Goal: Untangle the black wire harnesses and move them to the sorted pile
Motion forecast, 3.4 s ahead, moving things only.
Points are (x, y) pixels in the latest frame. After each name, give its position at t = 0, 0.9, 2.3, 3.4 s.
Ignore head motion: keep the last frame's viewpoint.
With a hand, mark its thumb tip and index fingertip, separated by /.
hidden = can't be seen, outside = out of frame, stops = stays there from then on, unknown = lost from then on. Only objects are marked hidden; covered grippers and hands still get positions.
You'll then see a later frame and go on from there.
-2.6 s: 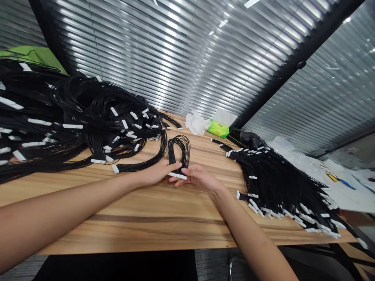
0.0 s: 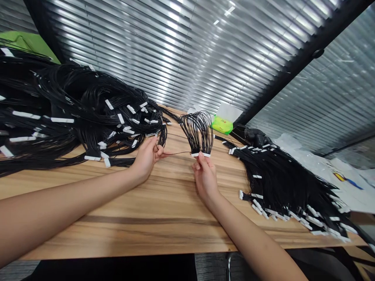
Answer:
black wire harness with white connectors: (198, 135) (189, 138) (194, 137) (191, 137)
left hand: (161, 136)/(160, 141) (179, 155)/(180, 158) (163, 138)/(164, 147) (179, 157)/(182, 158)
right hand: (200, 153)/(199, 159) (194, 157)/(191, 163) (199, 154)/(197, 160) (196, 157)/(193, 165)

